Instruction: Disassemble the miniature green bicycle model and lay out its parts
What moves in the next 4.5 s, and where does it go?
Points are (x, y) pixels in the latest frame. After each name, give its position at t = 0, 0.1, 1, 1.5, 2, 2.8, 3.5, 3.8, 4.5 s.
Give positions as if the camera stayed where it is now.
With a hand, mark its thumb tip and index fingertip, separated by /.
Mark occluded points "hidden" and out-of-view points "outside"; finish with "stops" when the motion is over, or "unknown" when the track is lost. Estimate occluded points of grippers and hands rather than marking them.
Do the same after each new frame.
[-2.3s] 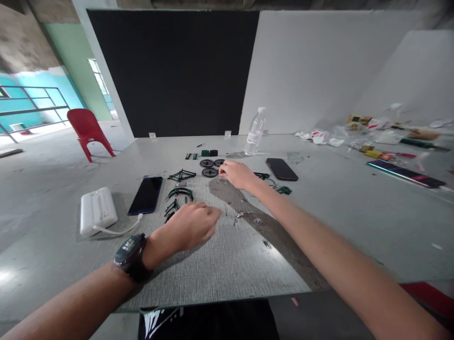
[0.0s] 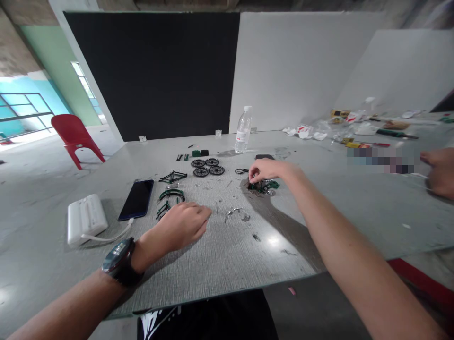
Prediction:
tiny silver metal part: hidden hidden (249, 181) (234, 175) (213, 182) (209, 183) stops
right hand: (253, 183)/(252, 183) (253, 182)/(253, 182) (250, 184)/(251, 185) (233, 177)/(236, 178) (216, 181)/(215, 184) (216, 185)/(212, 185) (215, 185)/(211, 185) (215, 185)/(211, 185) (213, 185)/(208, 183)

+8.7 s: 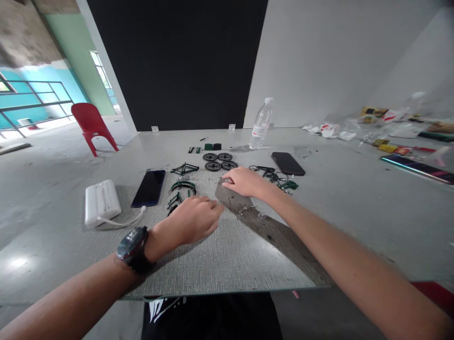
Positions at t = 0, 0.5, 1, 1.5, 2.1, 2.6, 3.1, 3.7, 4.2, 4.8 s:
right hand: (223, 184)/(225, 187) (223, 182)/(219, 179) (222, 183)/(219, 180) (223, 182)/(220, 177) (224, 179)/(220, 177) (226, 180)/(225, 184) (233, 172)/(231, 176) (272, 175)/(272, 175) unknown

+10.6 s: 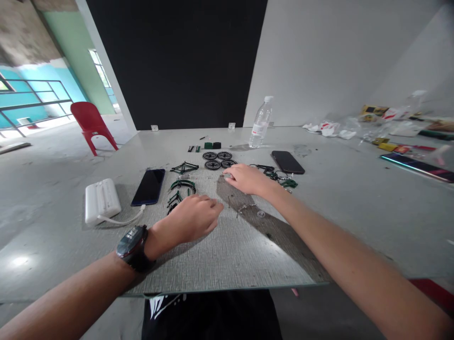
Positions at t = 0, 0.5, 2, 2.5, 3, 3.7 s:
right hand: (227, 177)/(223, 176) (236, 175)/(223, 174) (231, 174)/(221, 175) (232, 174)/(222, 175) (236, 168)/(227, 167) (254, 162)/(251, 161)

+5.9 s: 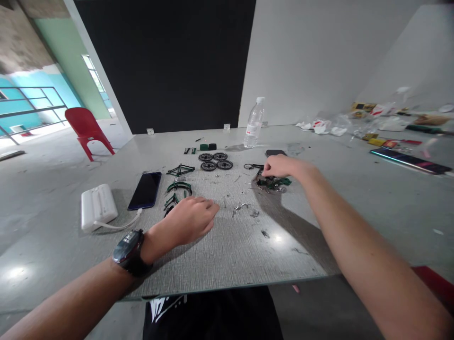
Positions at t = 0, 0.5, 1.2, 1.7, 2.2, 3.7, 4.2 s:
small silver bicycle fitting: hidden hidden (273, 172) (273, 174) (272, 174) (271, 167) (218, 165)

